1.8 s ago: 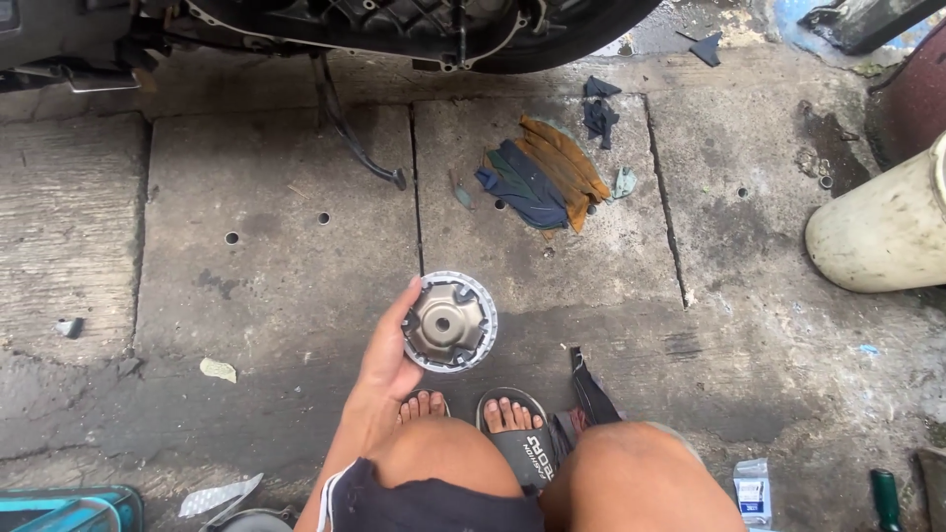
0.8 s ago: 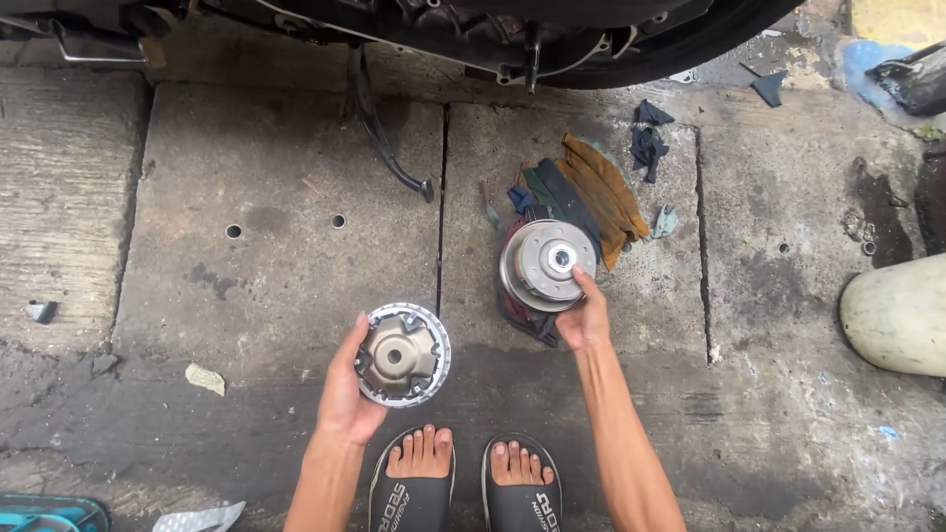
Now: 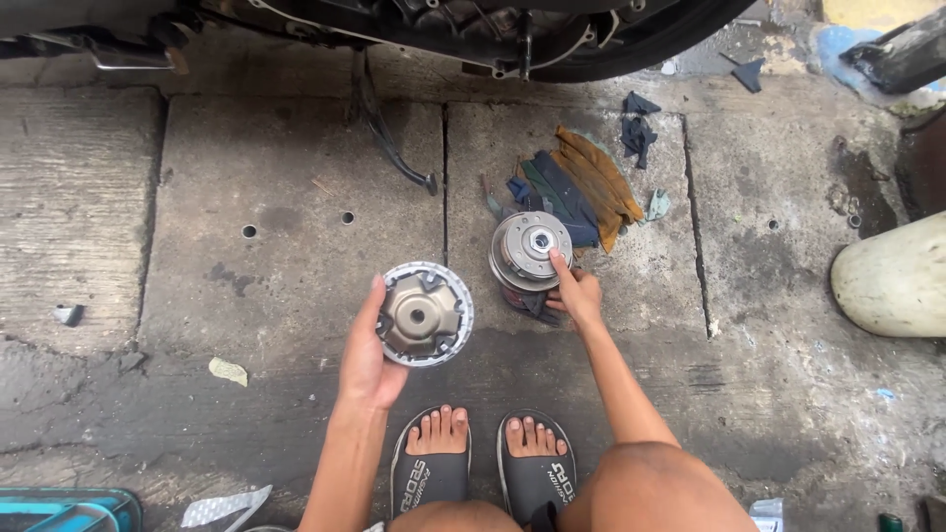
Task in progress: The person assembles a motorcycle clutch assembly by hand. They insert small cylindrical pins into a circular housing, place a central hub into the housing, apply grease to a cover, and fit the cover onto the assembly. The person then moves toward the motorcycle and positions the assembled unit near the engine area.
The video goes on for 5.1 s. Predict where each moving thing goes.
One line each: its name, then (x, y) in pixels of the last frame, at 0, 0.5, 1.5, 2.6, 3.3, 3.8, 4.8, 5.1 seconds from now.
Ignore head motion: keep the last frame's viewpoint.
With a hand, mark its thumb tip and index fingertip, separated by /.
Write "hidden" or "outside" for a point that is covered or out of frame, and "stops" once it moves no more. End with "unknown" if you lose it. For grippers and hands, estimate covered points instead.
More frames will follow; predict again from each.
round silver variator pulley: (423, 313) (386, 309) (417, 257) (470, 256) (426, 288) (471, 230) (428, 284) (409, 328)
dark grey and red rag: (528, 301) (532, 304) (519, 275) (531, 310) (511, 283) (518, 286) (534, 292) (534, 292)
left hand: (378, 279)/(404, 279) (334, 271)/(369, 270) (369, 225)/(403, 227) (421, 207)/(453, 211) (372, 252)/(406, 249) (426, 184)/(455, 188) (385, 241)/(412, 232) (357, 294)/(390, 275)
right hand: (550, 252)/(564, 272) (565, 271)/(575, 286) (493, 296)/(496, 297) (481, 314)/(528, 225) (511, 300)/(522, 299) (508, 291)/(514, 293) (550, 308)/(533, 273) (616, 342)/(602, 293)

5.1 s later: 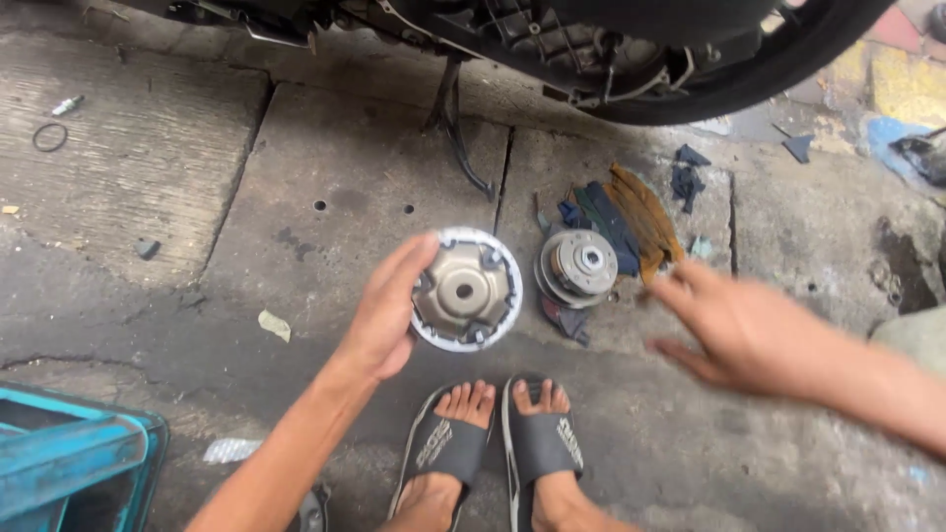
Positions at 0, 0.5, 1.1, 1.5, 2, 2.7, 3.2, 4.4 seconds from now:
round silver variator pulley: (466, 290) (463, 322) (563, 185) (545, 220) (534, 223) (493, 186) (496, 112) outside
left hand: (427, 247)/(455, 240) (416, 278)/(440, 272) (533, 124)/(547, 113) (521, 181)/(527, 159) (532, 258)/(523, 186) (454, 159)/(465, 176) (496, 118)/(467, 87) outside
right hand: (658, 339)/(648, 292) (487, 313)/(475, 285) (610, 184)/(585, 182) (577, 217)/(563, 198) (559, 225)/(517, 236) (509, 294)/(521, 312) (503, 150)/(528, 90) outside

